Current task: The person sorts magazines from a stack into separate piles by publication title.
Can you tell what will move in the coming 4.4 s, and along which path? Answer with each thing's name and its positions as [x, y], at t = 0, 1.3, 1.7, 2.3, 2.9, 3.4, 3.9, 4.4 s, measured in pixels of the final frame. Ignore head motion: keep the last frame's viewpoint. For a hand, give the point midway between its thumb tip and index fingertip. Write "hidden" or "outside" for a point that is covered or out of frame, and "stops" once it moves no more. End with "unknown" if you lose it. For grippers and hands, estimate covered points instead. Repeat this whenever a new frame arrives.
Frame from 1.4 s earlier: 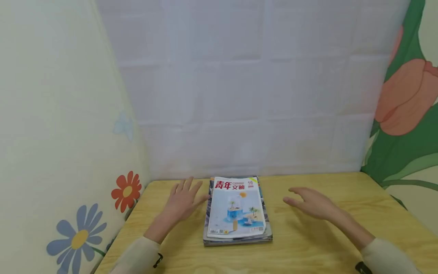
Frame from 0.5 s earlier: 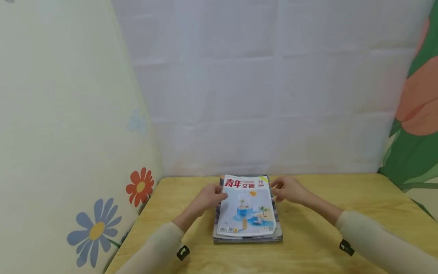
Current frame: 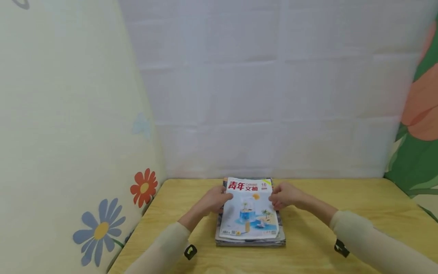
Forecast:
white magazine with red title and beach popsicle cover: [249, 207] [256, 201] [261, 192] [266, 192] [288, 200] [313, 200] [333, 195] [340, 196]
left hand: [216, 192] [220, 192] [222, 185] [227, 182] [248, 188] [271, 188] [293, 186] [300, 190]
right hand: [255, 198] [269, 189] [271, 183] [276, 189] [296, 194] [321, 193] [338, 190] [345, 190]

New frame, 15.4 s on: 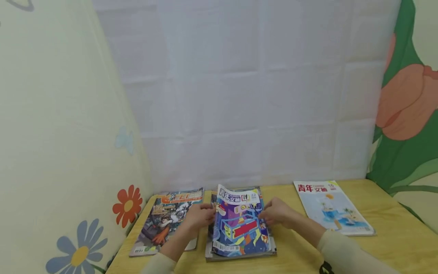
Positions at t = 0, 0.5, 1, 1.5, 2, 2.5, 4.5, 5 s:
purple and blue illustrated magazine: [240, 221] [241, 219] [240, 211] [239, 201] [247, 200] [274, 198] [330, 203] [329, 206]
left hand: [201, 207] [206, 207] [205, 199] [201, 191] [208, 191] [234, 192] [296, 204] [289, 203]
right hand: [246, 214] [248, 211] [247, 204] [247, 196] [258, 192] [284, 193] [335, 193] [340, 191]

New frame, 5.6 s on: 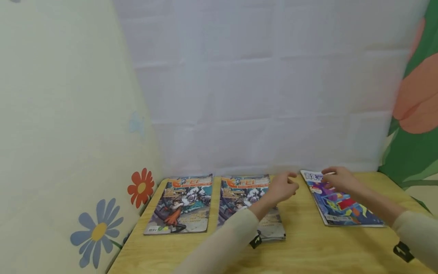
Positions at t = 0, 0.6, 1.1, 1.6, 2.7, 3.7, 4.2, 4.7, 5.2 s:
comic magazine with orange title and anime cover: [246, 200] [246, 200] [246, 200] [246, 200] [250, 205] [248, 181] [251, 186] [243, 185] [228, 185]
left hand: [281, 179] [254, 184] [220, 187] [206, 189] [215, 196] [211, 177] [211, 183] [200, 188] [184, 189]
right hand: [307, 175] [271, 186] [263, 193] [262, 201] [263, 205] [259, 184] [262, 188] [255, 186] [239, 184]

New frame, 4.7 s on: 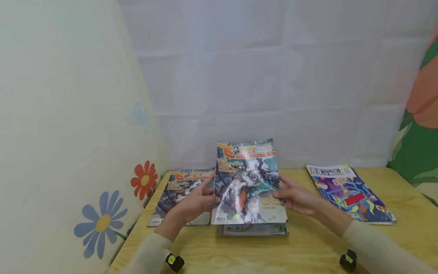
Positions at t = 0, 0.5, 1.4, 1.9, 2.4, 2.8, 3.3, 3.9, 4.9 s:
comic magazine with orange title and anime cover: [247, 181] [231, 180] [193, 193] [184, 197] stops
left hand: [203, 182] [187, 183] [154, 192] [146, 195] [146, 196] [145, 192] [165, 184] [197, 188] [211, 197]
right hand: [259, 181] [243, 179] [204, 192] [191, 198] [191, 198] [198, 199] [214, 197] [247, 193] [262, 203]

